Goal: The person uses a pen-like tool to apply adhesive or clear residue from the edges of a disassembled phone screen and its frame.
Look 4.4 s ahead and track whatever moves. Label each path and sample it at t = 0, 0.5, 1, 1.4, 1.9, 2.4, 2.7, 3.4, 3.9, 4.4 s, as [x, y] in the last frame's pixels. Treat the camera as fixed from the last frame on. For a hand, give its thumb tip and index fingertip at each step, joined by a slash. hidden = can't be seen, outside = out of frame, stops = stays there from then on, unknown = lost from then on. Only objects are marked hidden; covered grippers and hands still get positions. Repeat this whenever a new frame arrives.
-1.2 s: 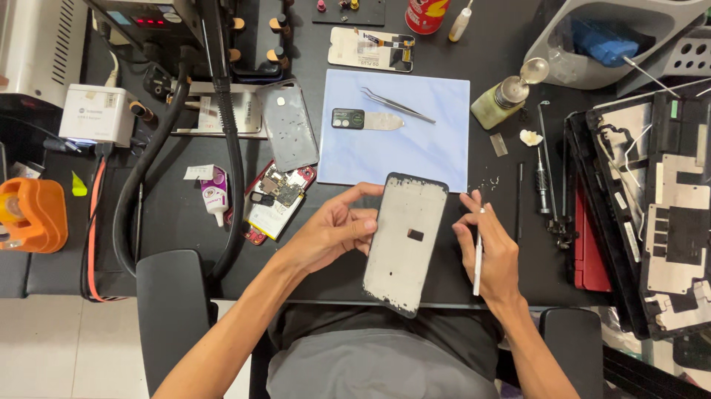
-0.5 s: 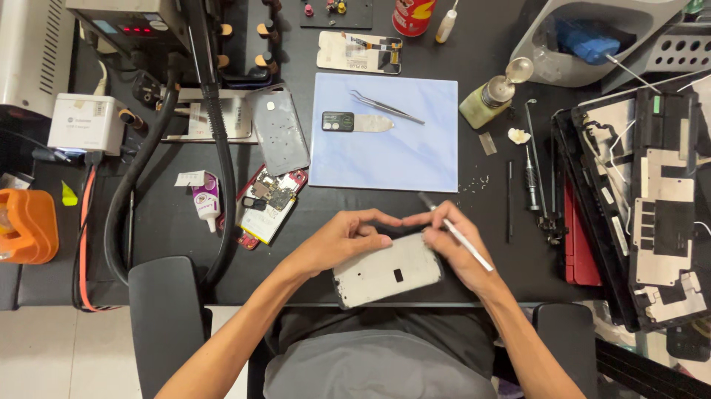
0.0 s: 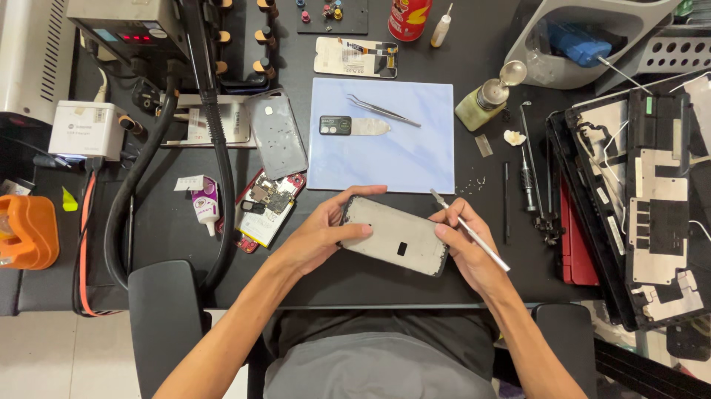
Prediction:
phone frame with grey inner plate: [393, 236] [396, 233] [403, 243] [404, 252] [391, 230] [384, 216] [382, 216] [362, 213] stops
silver pen-like craft knife: [471, 232] [477, 231] [475, 238] [472, 248] [469, 250] [468, 235] [461, 247] [417, 272] [411, 264] [414, 275]
left hand: [371, 231]/[385, 190] [371, 226]/[385, 190] [372, 221]/[394, 197] [375, 228]/[397, 198] [374, 234]/[386, 186] [375, 229]/[382, 191] [375, 228]/[381, 191] [370, 219]/[360, 192] stops
right hand: [438, 228]/[453, 225] [442, 229]/[466, 227] [453, 252]/[470, 239] [457, 270]/[467, 252] [433, 255]/[455, 246] [459, 216]/[448, 231] [446, 221]/[440, 209] [398, 253]/[404, 248] [395, 245]/[398, 237] [395, 251]/[403, 248]

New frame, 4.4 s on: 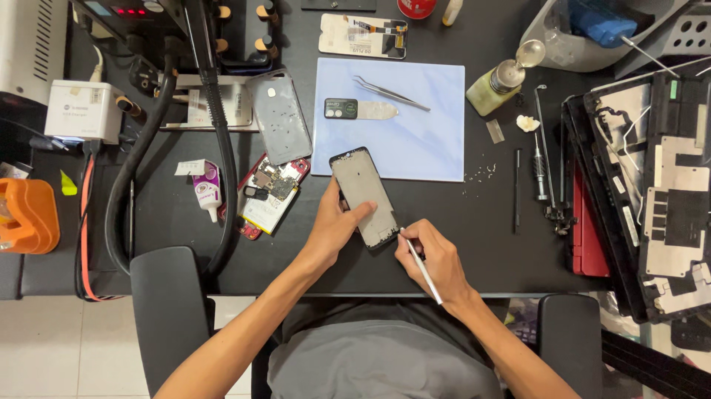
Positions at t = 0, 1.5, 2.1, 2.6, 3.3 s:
phone frame with grey inner plate: [364, 198] [363, 196] [404, 241] [405, 255] [372, 236]
silver pen-like craft knife: [419, 264] [414, 257] [459, 235] [455, 236] [433, 247]
left hand: [374, 204]/[362, 175] [371, 203]/[360, 173] [401, 258]/[412, 207] [401, 273]/[419, 215] [381, 233]/[382, 196]
right hand: [400, 239]/[408, 235] [399, 239]/[403, 232] [445, 210]/[451, 205] [446, 211]/[449, 206] [411, 227]/[419, 222]

